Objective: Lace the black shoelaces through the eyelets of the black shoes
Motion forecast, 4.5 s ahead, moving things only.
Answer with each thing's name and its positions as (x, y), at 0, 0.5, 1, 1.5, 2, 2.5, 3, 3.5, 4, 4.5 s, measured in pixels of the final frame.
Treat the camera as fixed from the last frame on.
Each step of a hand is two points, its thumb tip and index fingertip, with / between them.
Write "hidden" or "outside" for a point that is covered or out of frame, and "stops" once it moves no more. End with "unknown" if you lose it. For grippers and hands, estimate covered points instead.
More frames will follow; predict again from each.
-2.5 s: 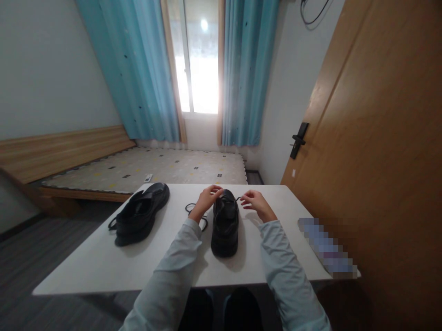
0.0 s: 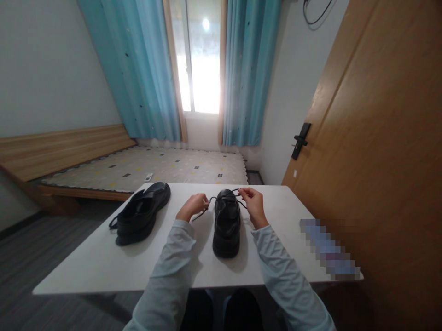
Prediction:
black shoelace: (221, 199) (230, 195) (234, 192) (233, 193) (231, 194) (229, 193) (226, 190) (224, 192) (225, 192) (215, 191)
left hand: (213, 203)/(211, 202) (223, 190)/(223, 190) (231, 194)/(229, 197) (234, 195)/(232, 196) (235, 195)/(235, 196) (226, 187)/(225, 191) (218, 181)/(215, 183) (218, 181)/(215, 183) (223, 183)/(220, 185) (219, 174)/(216, 172)
right hand: (239, 190)/(238, 191) (239, 191)/(239, 195) (236, 189)/(236, 189) (234, 191)/(233, 190) (233, 192)/(231, 195) (228, 198)/(230, 187) (236, 191)/(239, 194) (246, 185)/(246, 186) (248, 187)/(247, 185) (224, 197)/(229, 195)

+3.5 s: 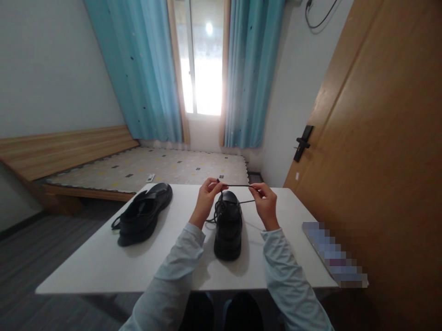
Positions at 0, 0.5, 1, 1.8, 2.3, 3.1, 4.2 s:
black shoelace: (228, 195) (229, 195) (219, 193) (225, 173) (230, 163) (231, 161) (206, 211)
left hand: (222, 183)/(219, 185) (226, 186)/(224, 188) (223, 176)/(220, 174) (223, 121)/(216, 124) (228, 104)/(222, 102) (234, 107)/(232, 107) (216, 194)/(214, 193)
right hand: (250, 187)/(250, 189) (252, 190)/(251, 188) (227, 200)/(232, 197) (223, 207)/(237, 189) (224, 206)/(239, 196) (225, 211)/(236, 190) (229, 205)/(225, 203)

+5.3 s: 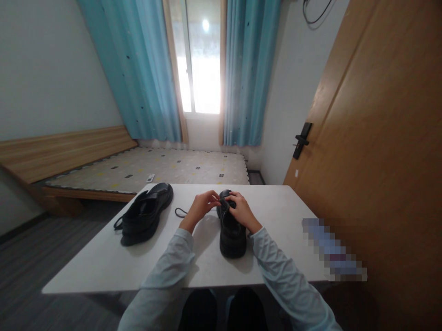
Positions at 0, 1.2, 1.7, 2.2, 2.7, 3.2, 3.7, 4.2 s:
black shoelace: (202, 211) (210, 202) (223, 195) (239, 196) (242, 199) (238, 199) (236, 203) (236, 203)
left hand: (221, 204)/(220, 202) (203, 195)/(205, 192) (216, 197)/(219, 196) (232, 206)/(235, 199) (228, 208)/(236, 203) (227, 209)/(235, 206) (231, 210)/(235, 206) (232, 209)/(235, 205)
right hand: (226, 205)/(223, 201) (233, 199)/(234, 201) (251, 185)/(252, 188) (274, 179)/(274, 183) (282, 178)/(283, 182) (252, 191)/(248, 192) (243, 205)/(242, 203) (238, 204)/(241, 206)

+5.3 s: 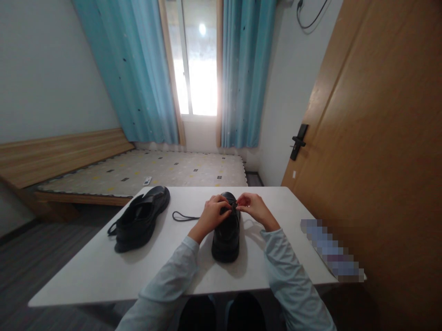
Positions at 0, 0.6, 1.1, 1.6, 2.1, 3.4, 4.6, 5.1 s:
black shoelace: (233, 206) (230, 203) (218, 202) (211, 204) (218, 205) (219, 204) (223, 204) (216, 204)
left hand: (230, 212)/(231, 210) (226, 202)/(227, 203) (204, 186)/(206, 190) (201, 185)/(202, 190) (219, 206)/(217, 206) (222, 204)/(220, 206) (219, 203)/(218, 206) (211, 213)/(210, 210)
right hand: (236, 207)/(237, 204) (242, 200)/(242, 202) (241, 204)/(242, 205) (227, 208)/(226, 208) (225, 211)/(223, 210) (223, 209)/(222, 210) (240, 201)/(243, 204) (233, 226)/(232, 223)

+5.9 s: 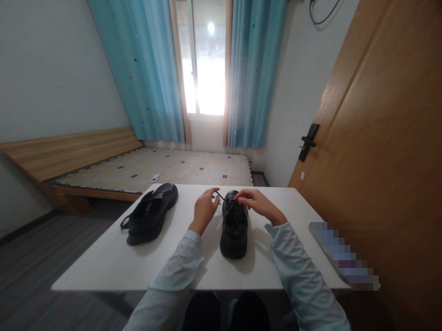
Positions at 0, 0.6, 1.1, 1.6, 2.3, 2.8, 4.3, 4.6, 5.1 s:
black shoelace: (224, 199) (226, 193) (230, 187) (238, 188) (246, 197) (241, 201) (241, 200) (241, 200) (239, 194)
left hand: (218, 197)/(220, 190) (221, 195)/(226, 194) (219, 195)/(223, 193) (222, 195)/(224, 187) (231, 199)/(233, 193) (231, 199)/(234, 197) (239, 205)/(239, 202) (240, 205)/(239, 203) (232, 196)/(230, 198)
right hand: (239, 200)/(234, 201) (229, 188)/(228, 188) (251, 175)/(255, 177) (276, 186)/(273, 188) (265, 187)/(267, 187) (249, 200)/(250, 201) (244, 203)/(248, 206) (244, 203)/(248, 207) (247, 203)/(247, 202)

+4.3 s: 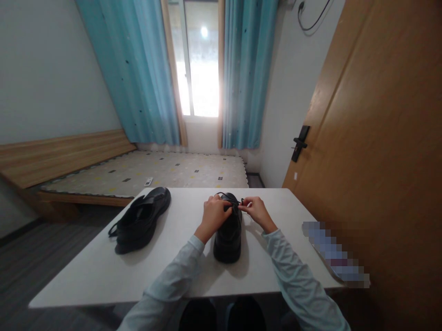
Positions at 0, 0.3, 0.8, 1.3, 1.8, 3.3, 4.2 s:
black shoelace: (233, 203) (233, 203) (231, 196) (224, 200) (222, 202) stops
left hand: (231, 208)/(231, 205) (232, 207)/(232, 206) (224, 199)/(223, 201) (205, 190)/(205, 193) (192, 184)/(192, 188) (218, 207)/(217, 207) (218, 207)/(219, 205)
right hand: (237, 205)/(240, 209) (236, 206)/(241, 210) (239, 206)/(240, 205) (244, 199)/(245, 199) (239, 201)/(239, 202) (228, 208)/(225, 207) (228, 204)/(225, 206)

